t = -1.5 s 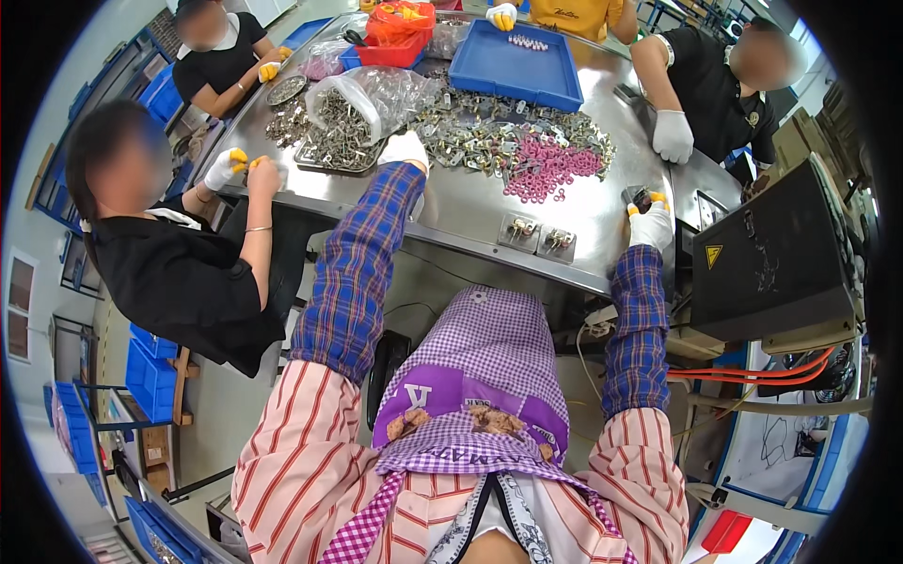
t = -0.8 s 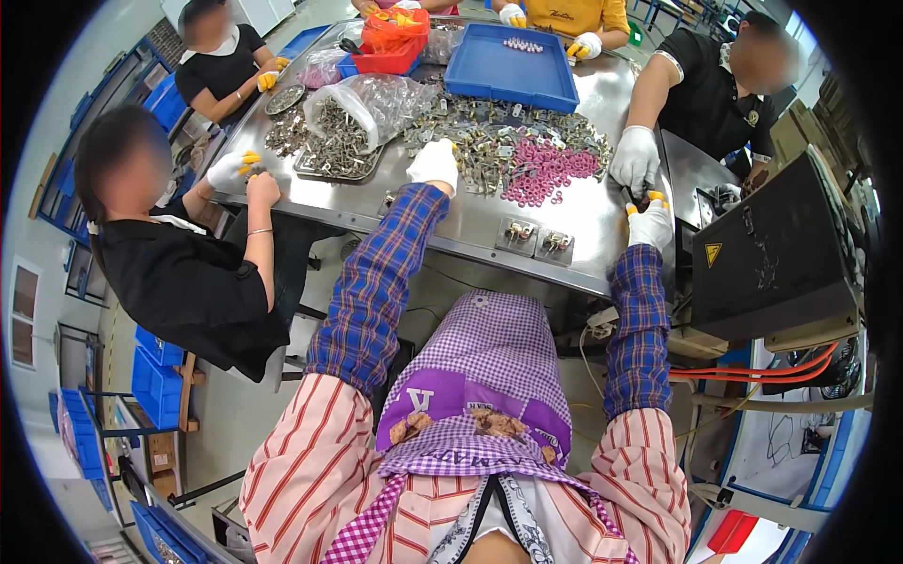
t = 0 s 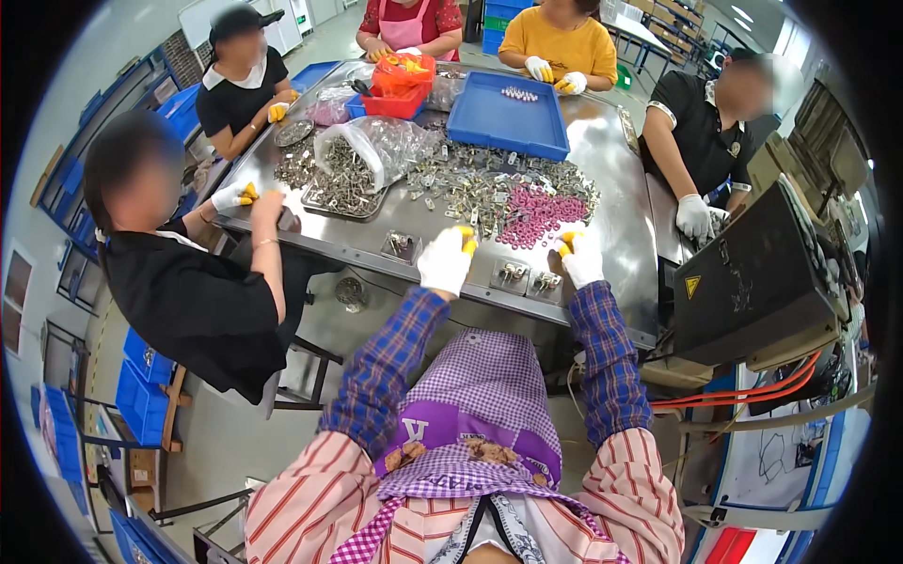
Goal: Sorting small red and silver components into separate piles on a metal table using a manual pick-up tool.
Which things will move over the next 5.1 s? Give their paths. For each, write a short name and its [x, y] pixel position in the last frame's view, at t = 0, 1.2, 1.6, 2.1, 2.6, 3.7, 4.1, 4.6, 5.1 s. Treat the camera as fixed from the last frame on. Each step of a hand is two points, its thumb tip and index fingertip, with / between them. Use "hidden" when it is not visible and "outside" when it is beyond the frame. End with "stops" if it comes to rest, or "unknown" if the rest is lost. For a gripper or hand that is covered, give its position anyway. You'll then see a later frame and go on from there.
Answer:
square metal fixture block: [546, 285] [557, 278] [556, 293] [619, 247] [633, 234] hidden hidden hidden hidden
square metal fixture block: [509, 275] [509, 275] [509, 275] [509, 275] [509, 275] [524, 281] [534, 276] [537, 285] [620, 244]
left hand: [470, 247]/[466, 237] [541, 258]/[534, 252] [547, 269]/[541, 262] [481, 258]/[475, 239] [469, 233]/[462, 221] [503, 267]/[498, 260] [527, 272]/[523, 266] [532, 275]/[527, 260] [367, 213]/[350, 218]
right hand: [562, 251]/[564, 241] [553, 282]/[555, 266] [550, 301]/[554, 278] [613, 256]/[628, 251] [625, 242]/[643, 237] [548, 281]/[548, 270] [546, 285]/[548, 274] [540, 298]/[544, 278] [620, 255]/[634, 247]

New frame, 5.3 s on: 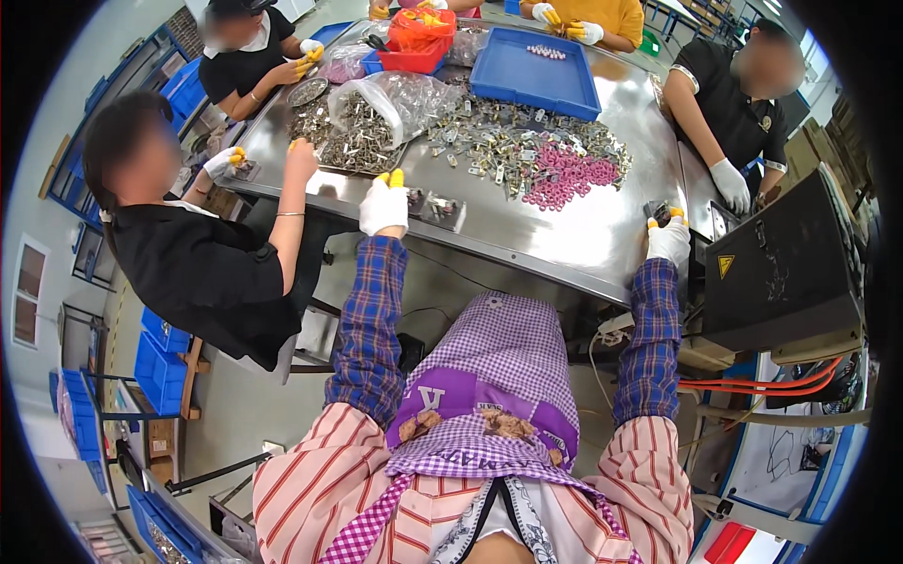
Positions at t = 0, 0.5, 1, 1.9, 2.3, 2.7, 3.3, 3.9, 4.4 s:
square metal fixture block: [657, 214] [659, 206] [663, 195] hidden hidden hidden hidden hidden hidden
square metal fixture block: [443, 213] [580, 252] [580, 252] [580, 252] [580, 252] [579, 252] [593, 257] [652, 209] [657, 209]
square metal fixture block: [415, 202] [543, 241] stops
left hand: [399, 175]/[386, 180] [481, 136]/[473, 123] [490, 149]/[472, 136] [493, 210]/[485, 187] [495, 210]/[488, 196] [498, 208]/[494, 199] [581, 234]/[572, 228] [513, 192]/[511, 185] [516, 206]/[509, 198]
right hand: [656, 223]/[669, 217] [655, 224]/[670, 219] [654, 227]/[671, 221] [601, 196]/[603, 191] [607, 244]/[612, 234] [594, 250]/[594, 236] [589, 259]/[594, 238] [647, 217]/[664, 211] [649, 214]/[668, 210]

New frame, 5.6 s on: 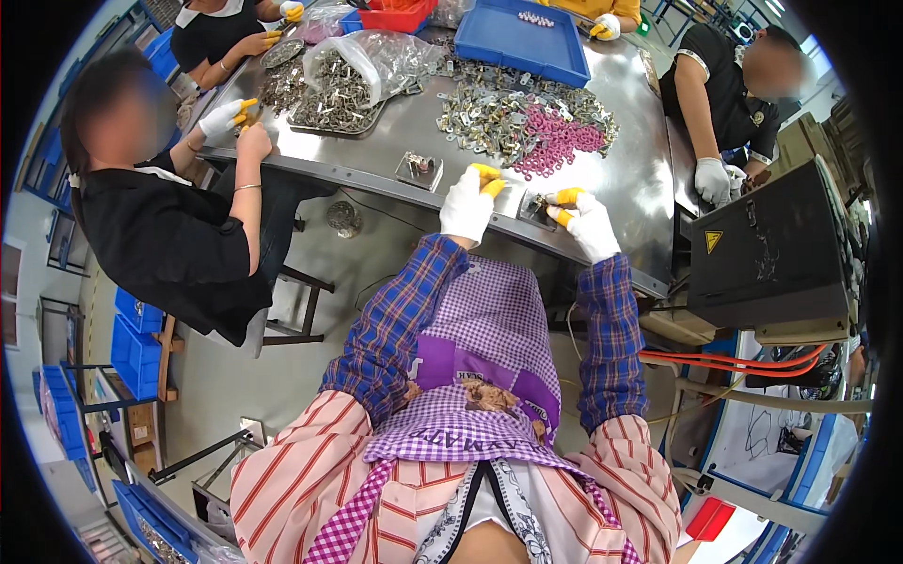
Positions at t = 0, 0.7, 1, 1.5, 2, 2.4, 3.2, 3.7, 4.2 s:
square metal fixture block: [539, 210] [564, 207] [643, 183] [642, 182] [647, 181] [645, 180] hidden hidden hidden
square metal fixture block: [419, 169] [419, 169] [428, 175] [554, 214] stops
left hand: [501, 185]/[497, 177] [510, 164]/[494, 141] [418, 144]/[399, 144] [503, 160]/[492, 152] [519, 175]/[516, 172] [556, 164]/[554, 165] [514, 201]/[509, 192] stops
right hand: [552, 212]/[552, 195] [572, 218]/[582, 198] [638, 191]/[653, 188] [638, 187]/[655, 189] [640, 188]/[657, 187] [638, 188]/[656, 183] [584, 150]/[575, 137] [600, 194]/[601, 178] [593, 204]/[600, 196]

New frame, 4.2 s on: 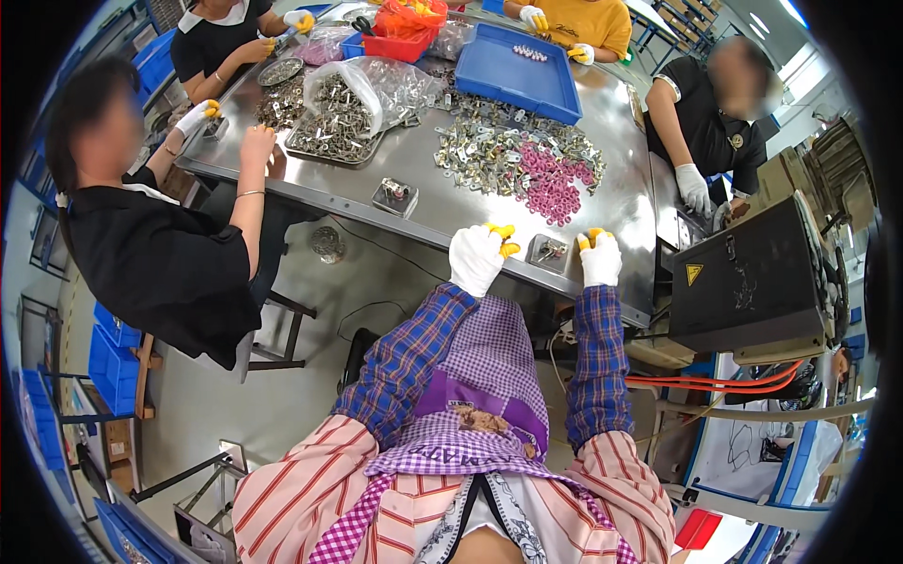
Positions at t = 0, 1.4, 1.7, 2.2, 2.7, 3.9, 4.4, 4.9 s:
square metal fixture block: [549, 252] [560, 265] [578, 252] [623, 215] [624, 219] [621, 219] [632, 221] [620, 215]
square metal fixture block: [395, 196] [395, 196] [395, 196] [460, 217] [555, 254] stops
left hand: [511, 243]/[503, 234] [547, 242]/[545, 229] [488, 181]/[475, 160] [442, 185]/[434, 188] [481, 186]/[475, 177] [499, 235]/[500, 221] [502, 223]/[496, 227] [494, 223]/[492, 213]
right hand: [582, 241]/[589, 233] [550, 267]/[561, 244] [577, 265]/[590, 248] [618, 225]/[633, 221] [621, 226]/[635, 223] [616, 224]/[626, 223] [623, 224]/[637, 216] [615, 224]/[632, 220]

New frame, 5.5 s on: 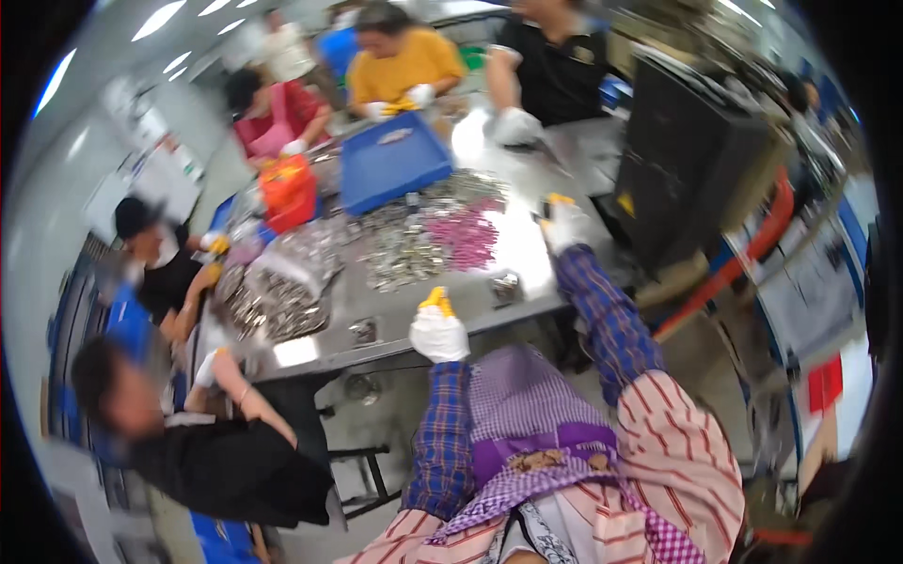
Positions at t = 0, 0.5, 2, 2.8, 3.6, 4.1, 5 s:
left hand: [443, 299]/[438, 306] [450, 302]/[441, 297] [449, 302]/[439, 295] [613, 398]/[638, 367] [632, 455]/[649, 431] [638, 441]/[655, 423] [436, 286]/[428, 279]

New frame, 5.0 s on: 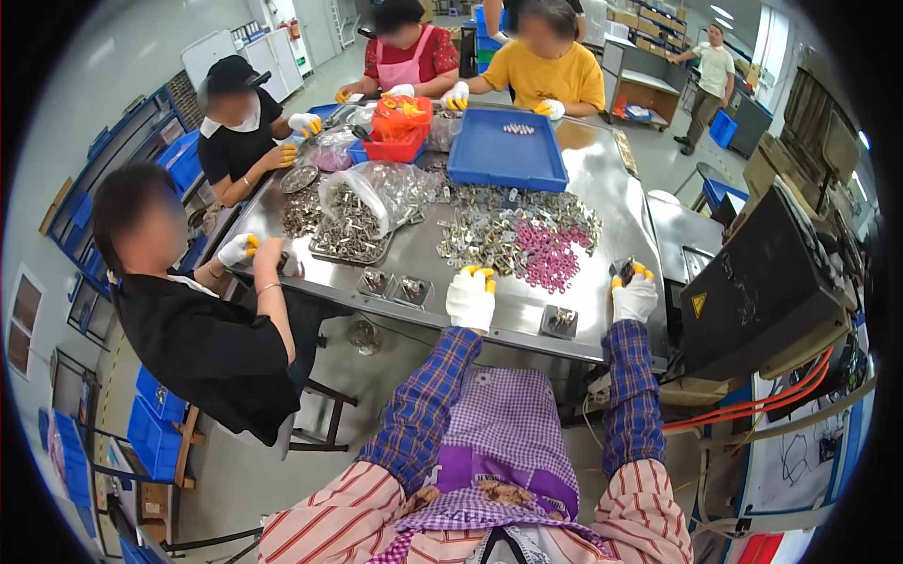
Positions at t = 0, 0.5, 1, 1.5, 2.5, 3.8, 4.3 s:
square metal fixture block: [625, 269] [631, 271] [643, 272] [634, 271] [620, 270] [626, 277] [627, 281]
left hand: [490, 284]/[485, 274] [497, 281]/[489, 274] [502, 283]/[497, 280] [497, 281]/[493, 272] [478, 284]/[474, 269] [412, 169]/[410, 169] [437, 169]/[433, 164]

